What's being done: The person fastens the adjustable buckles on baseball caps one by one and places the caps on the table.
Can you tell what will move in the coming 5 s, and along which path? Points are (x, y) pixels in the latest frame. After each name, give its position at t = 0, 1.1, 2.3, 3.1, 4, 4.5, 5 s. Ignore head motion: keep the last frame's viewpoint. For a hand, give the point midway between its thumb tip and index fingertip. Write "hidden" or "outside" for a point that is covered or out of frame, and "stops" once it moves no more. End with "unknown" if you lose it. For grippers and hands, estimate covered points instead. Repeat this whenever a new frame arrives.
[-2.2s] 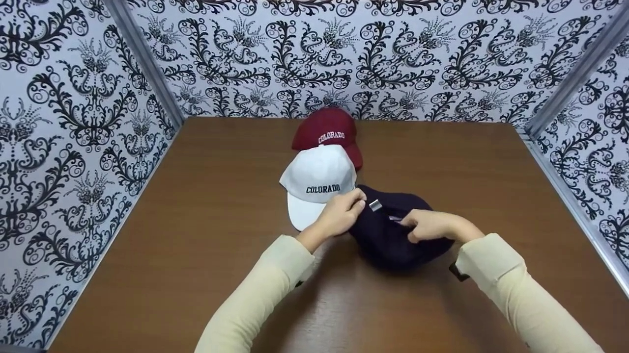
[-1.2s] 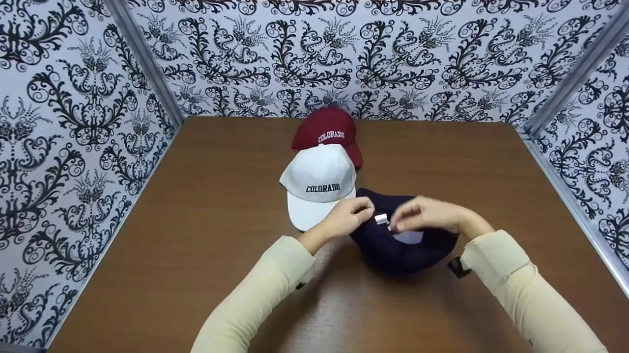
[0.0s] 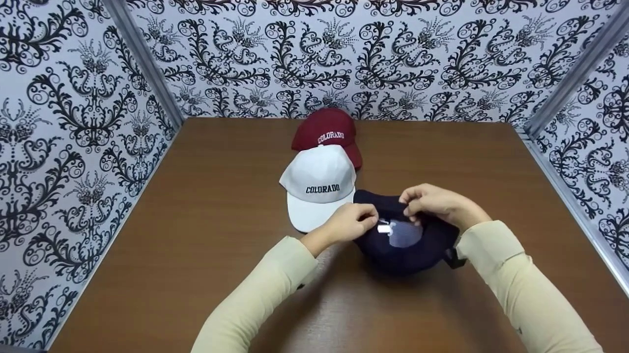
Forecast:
right hand: (406, 216) (405, 205) (407, 234) (407, 232) (404, 234) (397, 235) (402, 227)

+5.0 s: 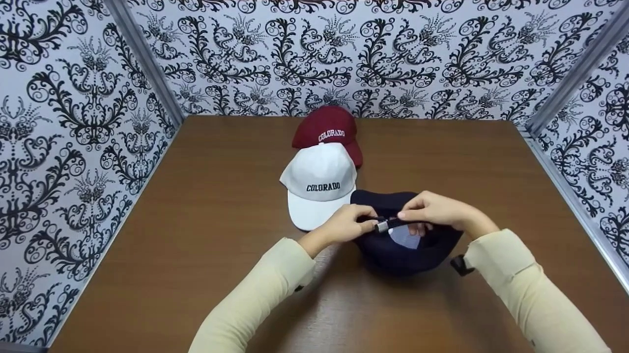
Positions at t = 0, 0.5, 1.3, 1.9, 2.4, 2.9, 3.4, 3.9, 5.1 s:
left hand: (378, 228) (382, 228) (380, 228) (385, 227) (385, 228) (382, 237) (378, 238) (374, 231) (348, 230)
right hand: (402, 225) (400, 229) (409, 232) (399, 233) (404, 228) (409, 229) (409, 232) (413, 227) (437, 221)

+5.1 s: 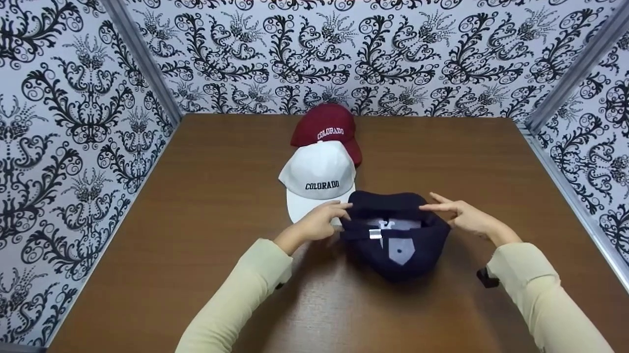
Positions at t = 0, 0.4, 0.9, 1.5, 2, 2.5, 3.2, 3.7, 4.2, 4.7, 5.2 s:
navy baseball cap with white R: (397, 235) (392, 238) (395, 237) (394, 218) (385, 237) (385, 249) (386, 249) (386, 251) (387, 256) (385, 257) (380, 264)
left hand: (347, 228) (353, 226) (357, 220) (357, 201) (353, 203) (353, 212) (350, 225) (349, 226) (352, 226) (353, 231) (339, 238)
right hand: (437, 219) (434, 228) (437, 212) (433, 199) (421, 199) (416, 204) (394, 202) (396, 206) stops

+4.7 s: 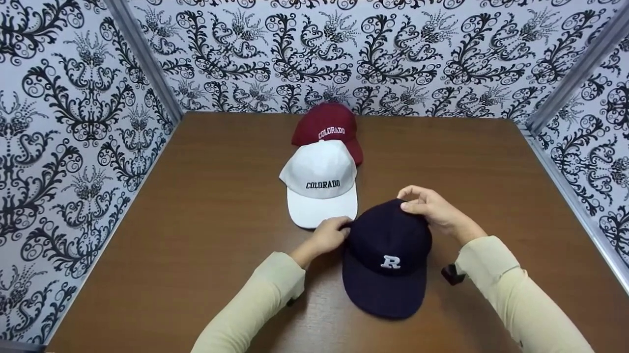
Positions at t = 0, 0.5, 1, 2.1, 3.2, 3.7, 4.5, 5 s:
navy baseball cap with white R: (386, 257) (381, 264) (376, 263) (368, 264) (378, 264) (382, 260) (388, 252) hidden
left hand: (354, 231) (340, 238) (355, 226) (346, 212) (341, 240) (339, 235) (343, 233) unknown
right hand: (401, 207) (401, 208) (405, 211) (415, 229) (423, 245) (428, 240) (434, 227) unknown

